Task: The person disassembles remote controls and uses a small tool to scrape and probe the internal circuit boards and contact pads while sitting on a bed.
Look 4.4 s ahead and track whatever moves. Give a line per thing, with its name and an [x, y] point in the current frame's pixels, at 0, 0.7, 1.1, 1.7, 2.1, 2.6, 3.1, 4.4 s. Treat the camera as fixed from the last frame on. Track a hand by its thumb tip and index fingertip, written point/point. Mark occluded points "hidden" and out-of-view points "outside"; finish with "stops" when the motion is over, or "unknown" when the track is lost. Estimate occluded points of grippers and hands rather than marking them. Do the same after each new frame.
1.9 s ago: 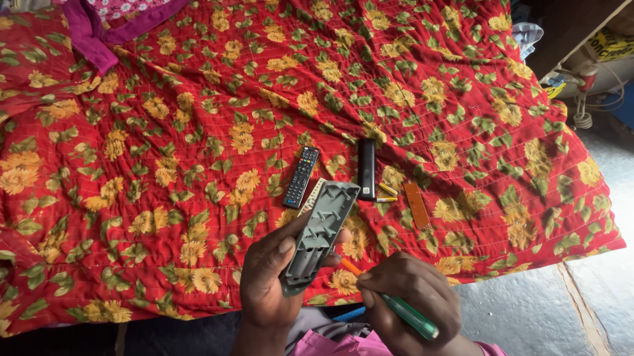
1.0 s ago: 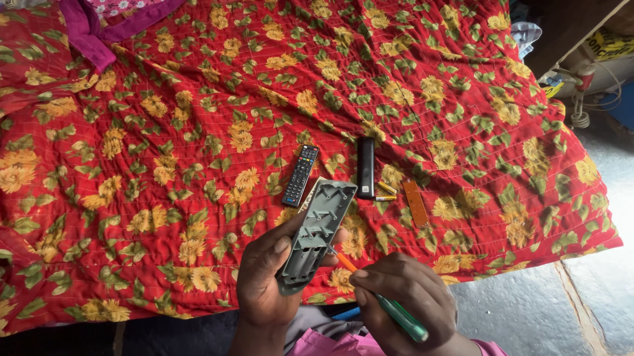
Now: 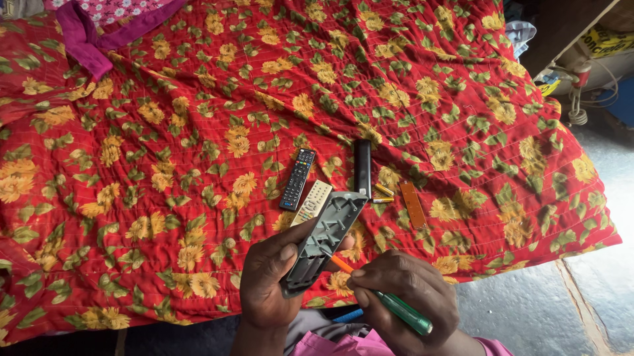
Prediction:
green and orange screwdriver: [374, 291] [384, 296] [380, 301] [375, 294] [383, 295] [361, 294] [369, 283] [396, 274]
right hand: [356, 288]/[363, 275] [363, 286]/[373, 281] [363, 290]/[371, 285] [362, 288]/[367, 279] [367, 282]/[372, 276] [342, 289]/[347, 280] [356, 277]/[359, 266] [378, 261]/[386, 254]

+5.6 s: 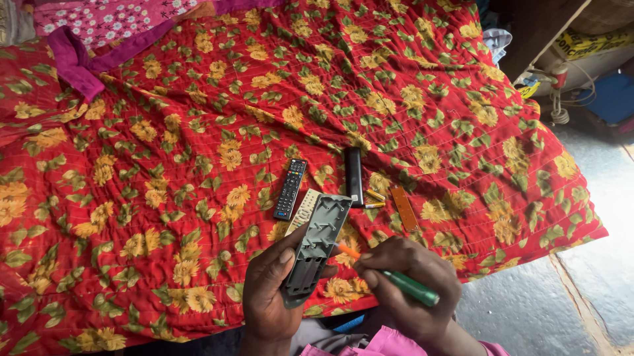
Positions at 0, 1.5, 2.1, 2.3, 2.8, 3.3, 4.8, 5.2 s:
grey remote control back shell: [316, 248] [308, 247] [312, 244] [313, 244] [314, 245] [313, 246] [302, 250] [308, 249]
green and orange screwdriver: [381, 272] [357, 256] [393, 233] [398, 233] [405, 230] [373, 217] [369, 210] [388, 225]
left hand: [283, 252]/[306, 224] [273, 252]/[298, 220] [276, 249]/[304, 217] [278, 250]/[304, 217] [278, 250]/[304, 217] [277, 250]/[305, 217] [265, 255]/[297, 221] [271, 253]/[302, 221]
right hand: [365, 274]/[368, 265] [353, 255]/[356, 252] [388, 229]/[360, 232] [394, 227]/[363, 233] [385, 238]/[373, 229] [369, 230]/[366, 240] [365, 219]/[363, 214] [361, 223]/[362, 203]

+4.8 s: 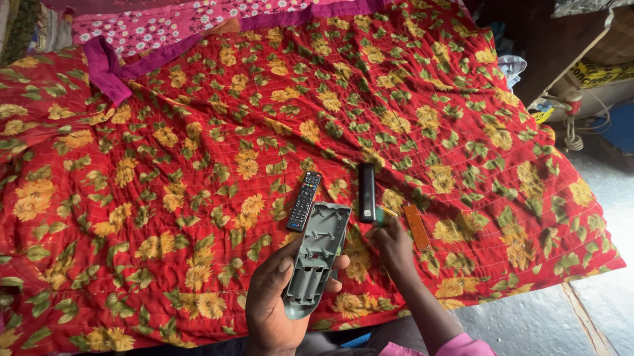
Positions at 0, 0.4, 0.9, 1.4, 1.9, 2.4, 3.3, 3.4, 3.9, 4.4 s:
grey remote control back shell: [317, 259] [323, 258] [332, 262] [332, 259] [338, 257] [342, 259] [334, 252] [334, 252] [350, 246] [351, 251]
green and orange screwdriver: [380, 222] [401, 238] [376, 233] [381, 240] [380, 239] [384, 247] [377, 271] [374, 272] [394, 252] [398, 247]
left hand: [281, 261]/[312, 230] [287, 260]/[317, 230] [305, 262]/[330, 239] [301, 256]/[327, 236] [319, 257]/[330, 237] [323, 259]/[322, 239] [320, 251]/[314, 235] [318, 254]/[317, 226] [336, 262]/[338, 237] [340, 263]/[332, 257]
right hand: [376, 232]/[374, 226] [375, 235]/[376, 215] [333, 248]/[342, 218] [351, 245]/[350, 220] [346, 240]/[357, 233] [349, 245]/[345, 237] [340, 264]/[356, 261] [339, 265]/[353, 262] [358, 240]/[370, 249] [357, 239]/[360, 236]

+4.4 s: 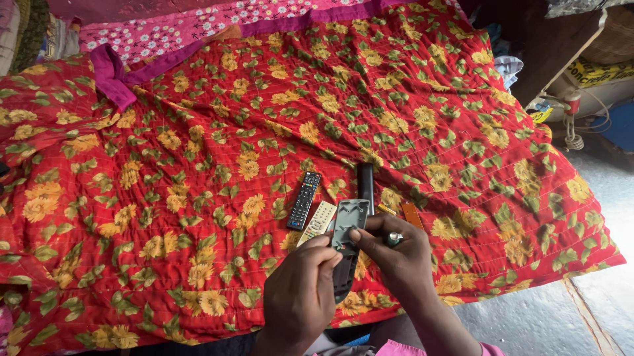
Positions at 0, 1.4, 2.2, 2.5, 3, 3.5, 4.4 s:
grey remote control back shell: [345, 247] [334, 247] [319, 247] [329, 245] [319, 246] [321, 246] [323, 247]
green and orange screwdriver: [391, 243] [370, 276] [387, 279] [366, 281] [380, 272] [363, 279] [369, 280]
left hand: [333, 259]/[326, 253] [320, 256]/[335, 221] [299, 258]/[319, 222] [318, 263]/[328, 227] [298, 255]/[316, 218] [305, 255]/[319, 220] [303, 260]/[319, 224]
right hand: [352, 236]/[354, 233] [347, 248]/[345, 238] [365, 247]/[356, 226] [342, 252]/[340, 235] [347, 248]/[362, 250] [336, 254]/[334, 231] [333, 251]/[338, 238]

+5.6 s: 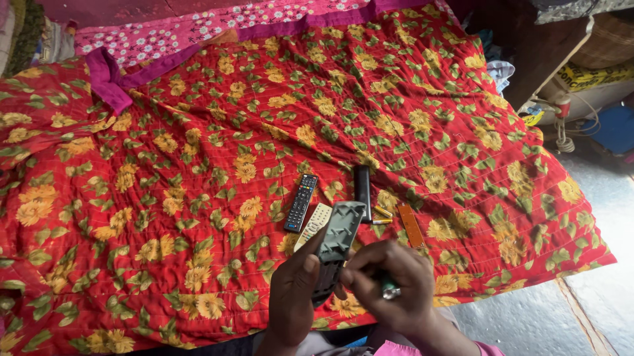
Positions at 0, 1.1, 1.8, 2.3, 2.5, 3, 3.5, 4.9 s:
green and orange screwdriver: [386, 286] [385, 249] [383, 259] [393, 259] [382, 272] [374, 269] [402, 250] [385, 257]
left hand: [309, 257]/[328, 229] [329, 265]/[340, 232] [322, 258]/[336, 233] [306, 256]/[325, 232] [314, 260]/[326, 232] [328, 262]/[336, 235] [312, 260]/[327, 232] [340, 253]/[329, 235]
right hand: [346, 279]/[355, 275] [344, 254]/[358, 210] [352, 247]/[365, 191] [357, 243]/[373, 201] [351, 241]/[360, 223] [341, 246]/[347, 235] [369, 231]/[381, 247] [366, 247]/[349, 224]

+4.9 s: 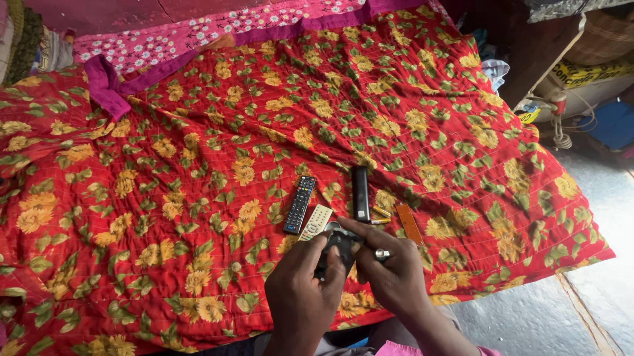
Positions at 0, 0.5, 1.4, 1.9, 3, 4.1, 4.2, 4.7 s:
grey remote control back shell: [337, 252] [338, 261] [345, 275] [348, 282] [330, 291] [315, 301] [315, 302] [310, 300]
green and orange screwdriver: [380, 255] [379, 257] [378, 252] [387, 246] [397, 252] [389, 265] stops
left hand: [335, 252]/[325, 234] [331, 247]/[324, 237] [333, 253]/[323, 250] [323, 255]/[343, 233] [316, 262]/[320, 226] [301, 275]/[319, 230] [300, 275]/[317, 232] [296, 273]/[313, 230]
right hand: [361, 245]/[343, 223] [357, 251]/[338, 227] [354, 238]/[345, 221] [369, 233]/[356, 223] [358, 236]/[360, 227] [380, 261]/[381, 258] [377, 261]/[381, 259] [380, 266]/[383, 262]

